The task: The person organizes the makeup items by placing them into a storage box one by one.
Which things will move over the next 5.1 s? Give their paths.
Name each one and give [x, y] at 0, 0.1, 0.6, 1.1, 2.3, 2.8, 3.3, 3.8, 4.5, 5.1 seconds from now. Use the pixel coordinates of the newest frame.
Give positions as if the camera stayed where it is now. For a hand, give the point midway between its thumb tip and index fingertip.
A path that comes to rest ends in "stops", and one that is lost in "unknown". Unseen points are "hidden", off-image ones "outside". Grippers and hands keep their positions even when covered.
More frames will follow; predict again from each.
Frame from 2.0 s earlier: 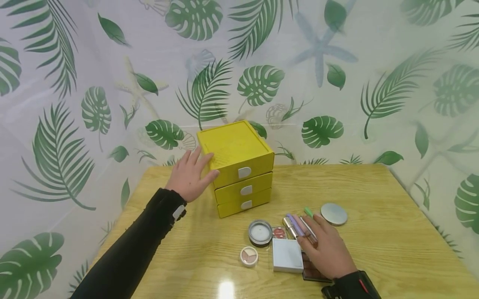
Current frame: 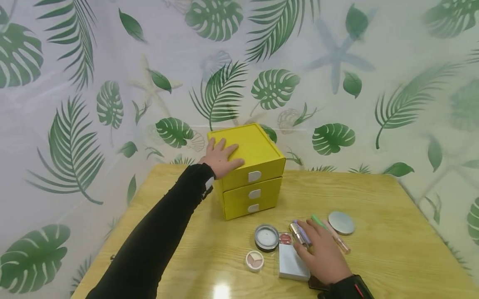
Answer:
yellow drawer with white handle: [252, 174] [252, 174] [252, 174] [252, 174] [247, 177] [250, 179] [256, 183] [261, 188] [265, 194] [264, 194]
right hand: [298, 223] [294, 221] [278, 204] [263, 186] [257, 177] [262, 183] [267, 190] [271, 200] [276, 212] [277, 217]

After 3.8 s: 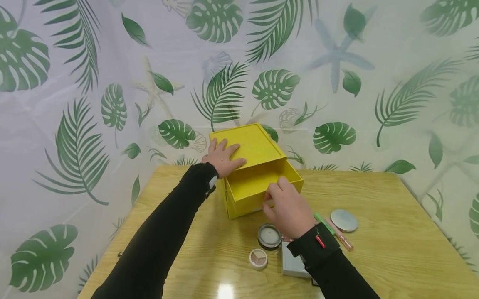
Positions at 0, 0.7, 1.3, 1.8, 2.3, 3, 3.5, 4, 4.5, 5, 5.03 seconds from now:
white square makeup box: [293, 262] [293, 262] [293, 262] [293, 262] [293, 262] [292, 258] [291, 260] [291, 260] [292, 242] [280, 205] [279, 202]
right hand: [273, 198] [278, 210] [279, 214] [290, 217] [285, 237] [286, 250] [288, 251] [286, 248] [287, 232] [277, 200] [277, 198]

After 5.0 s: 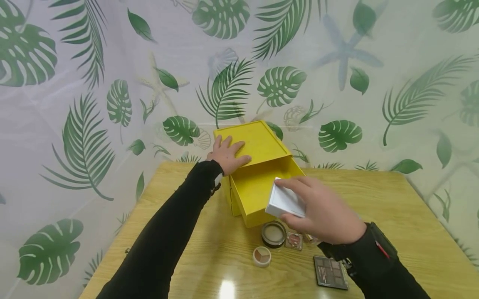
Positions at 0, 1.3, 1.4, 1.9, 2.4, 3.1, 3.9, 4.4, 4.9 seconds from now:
white square makeup box: [286, 201] [251, 185] [251, 185] [247, 183] stops
right hand: [282, 196] [255, 182] [256, 183] [254, 182] [253, 178] [268, 195] [280, 233] [278, 230] [272, 231]

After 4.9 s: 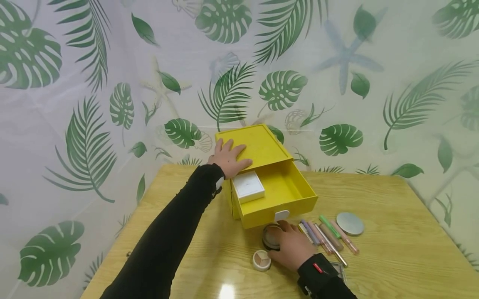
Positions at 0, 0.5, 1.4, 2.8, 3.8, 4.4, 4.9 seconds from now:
round black powder jar with clear lid: [273, 237] [270, 238] [279, 252] [288, 194] [275, 187] [273, 183] [271, 180]
right hand: [273, 234] [273, 231] [278, 241] [289, 188] [277, 182] [273, 180] [274, 175]

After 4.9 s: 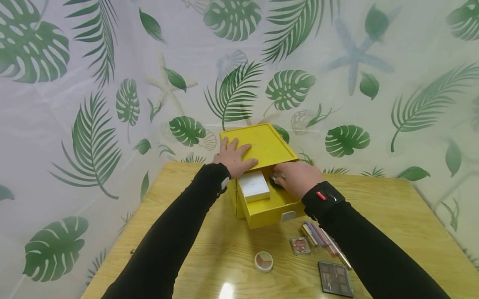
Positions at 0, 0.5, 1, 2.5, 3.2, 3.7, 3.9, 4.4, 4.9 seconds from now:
right hand: [279, 176] [280, 176] [279, 172] [275, 254] [333, 223] [348, 219] [345, 223] [350, 223] [343, 223]

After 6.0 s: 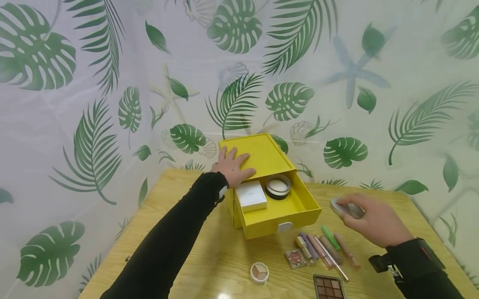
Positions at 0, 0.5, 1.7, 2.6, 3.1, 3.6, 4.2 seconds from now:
flat round silver compact: [347, 208] [322, 194] [281, 202] [281, 199] [282, 201] stops
right hand: [336, 203] [315, 194] [285, 201] [284, 199] [287, 198] [287, 189] [291, 221]

